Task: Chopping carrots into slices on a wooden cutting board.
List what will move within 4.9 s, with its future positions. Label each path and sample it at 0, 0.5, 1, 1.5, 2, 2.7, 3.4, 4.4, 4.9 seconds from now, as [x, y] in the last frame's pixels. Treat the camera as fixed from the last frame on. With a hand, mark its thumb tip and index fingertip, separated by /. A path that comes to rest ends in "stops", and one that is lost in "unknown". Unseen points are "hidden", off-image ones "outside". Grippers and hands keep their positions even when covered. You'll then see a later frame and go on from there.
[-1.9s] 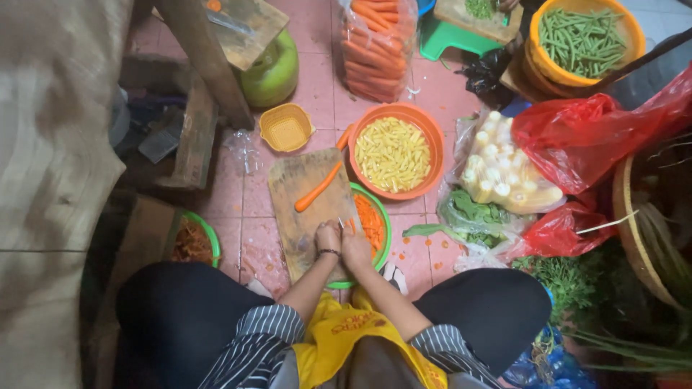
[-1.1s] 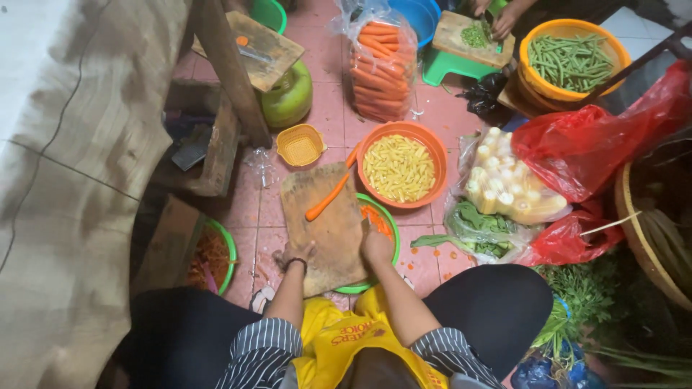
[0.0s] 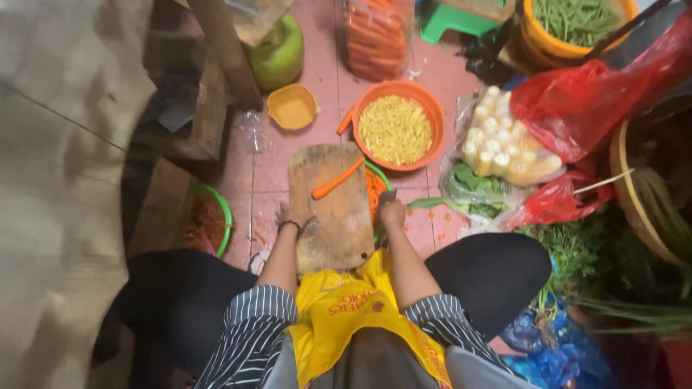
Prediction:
wooden cutting board: [330, 207] [325, 189] stops
small cleaver knife: [387, 198] [374, 189] [356, 182] [356, 187] [353, 179] [341, 177] [353, 176] [349, 171] [395, 172]
long peeled carrot: [337, 180] [334, 177] [314, 159] [325, 187] [303, 200] [310, 203] [331, 169] [327, 196] [333, 189]
left hand: [316, 213]/[280, 201] [316, 197]/[315, 180] [313, 158]/[311, 143] [320, 188]/[324, 185] [332, 197]/[328, 184] [338, 198]/[338, 185] [337, 171]/[330, 157] [302, 204]/[304, 196] [308, 202]/[308, 188]
right hand: [387, 201]/[393, 204] [376, 194]/[379, 194] [362, 186]/[362, 184] [360, 192]/[365, 189] [362, 187]/[363, 183] [348, 184]/[347, 182] [359, 182]/[360, 174] [355, 179]/[355, 178] [396, 180]/[399, 178]

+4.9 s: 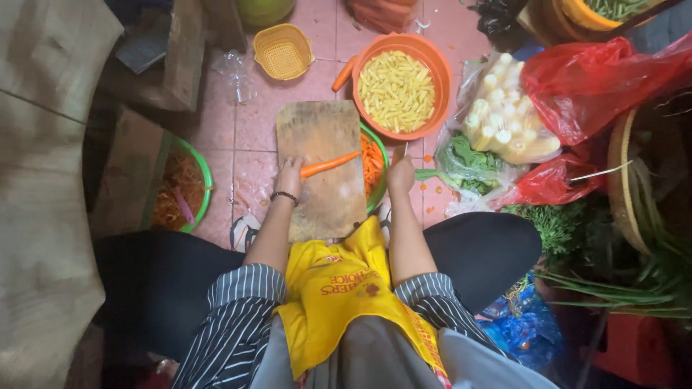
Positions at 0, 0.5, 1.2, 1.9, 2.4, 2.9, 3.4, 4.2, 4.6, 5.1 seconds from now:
small cleaver knife: [399, 153] [371, 148] [369, 148] [350, 155] [332, 160] [343, 159] [333, 166] [348, 172] stops
long peeled carrot: [329, 164] [331, 161] [328, 171] [326, 172] [323, 177] [327, 178] [329, 179] [342, 182] stops
left hand: [302, 179]/[303, 164] [309, 183]/[306, 170] [310, 189]/[302, 175] [308, 189]/[305, 177] [313, 189]/[309, 176] [318, 189]/[323, 175] [329, 181]/[332, 173] [340, 178]/[336, 177] [344, 184]/[339, 178] [344, 183]/[338, 180]
right hand: [399, 163]/[403, 160] [370, 156]/[376, 144] [373, 155]/[381, 154] [356, 162]/[354, 155] [340, 169]/[341, 165] [347, 168]/[351, 163] [341, 177]/[341, 173] [351, 187]/[354, 181] [356, 186]/[358, 182] [358, 190]/[360, 183]

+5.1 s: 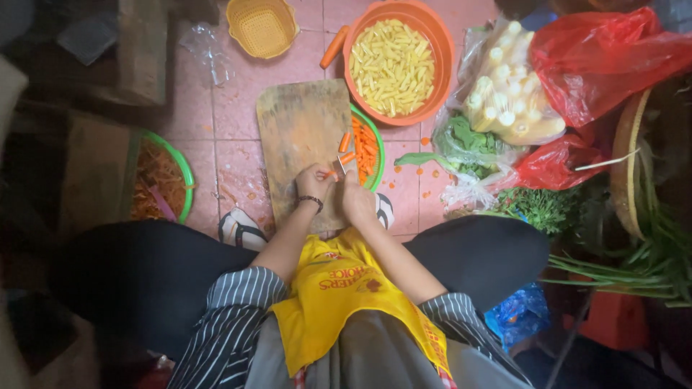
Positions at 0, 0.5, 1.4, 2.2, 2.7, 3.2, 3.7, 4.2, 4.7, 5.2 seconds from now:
small cleaver knife: [339, 168] [346, 167] [339, 165] [342, 164] [341, 165] [372, 154] [348, 153] [339, 159] [336, 162] [333, 163]
left hand: [335, 176]/[329, 173] [335, 176]/[330, 171] [333, 173]/[329, 169] [335, 170]/[331, 168] [326, 178]/[327, 174] [349, 153]/[351, 143] [329, 167]/[329, 154] [325, 173]/[329, 163] [327, 168]/[321, 164] [326, 168]/[322, 166]
right hand: [350, 187]/[352, 180] [346, 180]/[355, 177] [348, 179]/[351, 175] [345, 178]/[352, 178] [344, 182]/[350, 180] [372, 169]/[378, 167] [349, 167]/[354, 162] [345, 173]/[350, 168] [348, 180]/[350, 173] [347, 182]/[345, 173]

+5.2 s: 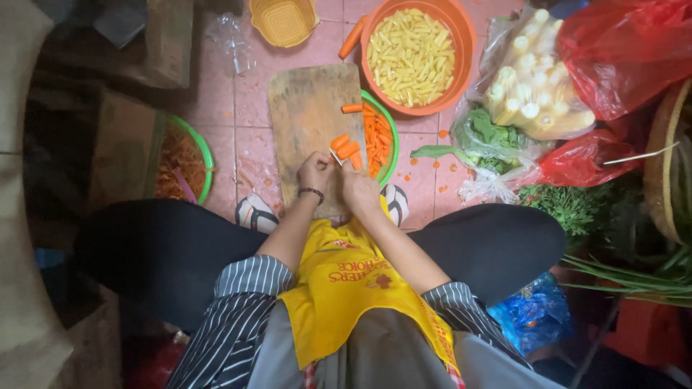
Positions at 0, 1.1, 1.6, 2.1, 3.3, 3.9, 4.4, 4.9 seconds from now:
small cleaver knife: [336, 158] [342, 159] [334, 155] [336, 152] [335, 174] [337, 153] [338, 143] [341, 142]
thin carrot tip piece: [351, 108] [351, 108] [351, 108] [351, 108] [366, 123] [340, 160] hidden hidden
left hand: [332, 163]/[328, 162] [331, 160]/[326, 160] [329, 159]/[328, 159] [330, 161]/[332, 161] [342, 121]/[344, 114] [318, 153]/[319, 147] [327, 154]/[330, 150] [328, 152]/[329, 147]
right hand: [350, 176]/[349, 167] [348, 174]/[355, 167] [344, 172]/[347, 167] [342, 168]/[343, 164] [349, 185]/[346, 180] [345, 166]/[347, 163] [347, 159]/[349, 158] [349, 156]/[352, 157]

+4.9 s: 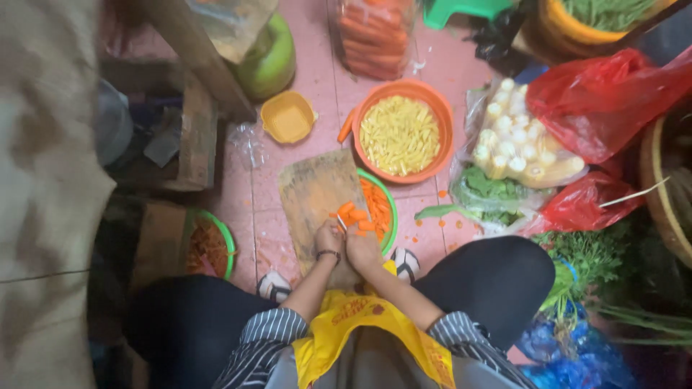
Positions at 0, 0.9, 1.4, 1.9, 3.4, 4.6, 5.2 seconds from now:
small cleaver knife: [342, 224] [348, 242] hidden hidden [344, 233] [337, 224] [336, 226]
short peeled carrot: [346, 126] [346, 126] [341, 127] [336, 128] [364, 193] stops
left hand: [336, 230]/[336, 226] [323, 183]/[323, 183] [331, 130]/[326, 125] [332, 141]/[323, 137] [331, 232]/[325, 222] [333, 236]/[330, 231] [334, 233]/[334, 231]
right hand: [350, 235]/[354, 235] [358, 254]/[359, 249] [348, 263]/[346, 261] [350, 285]/[347, 284] [349, 242]/[351, 239] [343, 235]/[347, 222] [344, 236]/[345, 230]

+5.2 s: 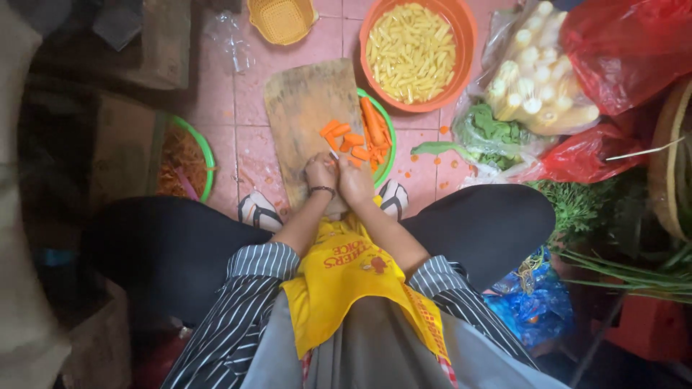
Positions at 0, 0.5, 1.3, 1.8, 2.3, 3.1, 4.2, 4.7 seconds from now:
small cleaver knife: [334, 156] [337, 158] [338, 171] [345, 151] [340, 150] [338, 145] stops
left hand: [329, 164]/[328, 162] [329, 164]/[325, 159] [327, 152]/[330, 147] [328, 160]/[329, 154] [333, 154]/[334, 152] [330, 151]/[330, 153] [331, 159]/[329, 152] [334, 152]/[335, 149]
right hand: [342, 168]/[343, 161] [343, 170]/[345, 165] [340, 183]/[345, 175] [345, 161]/[354, 155] stops

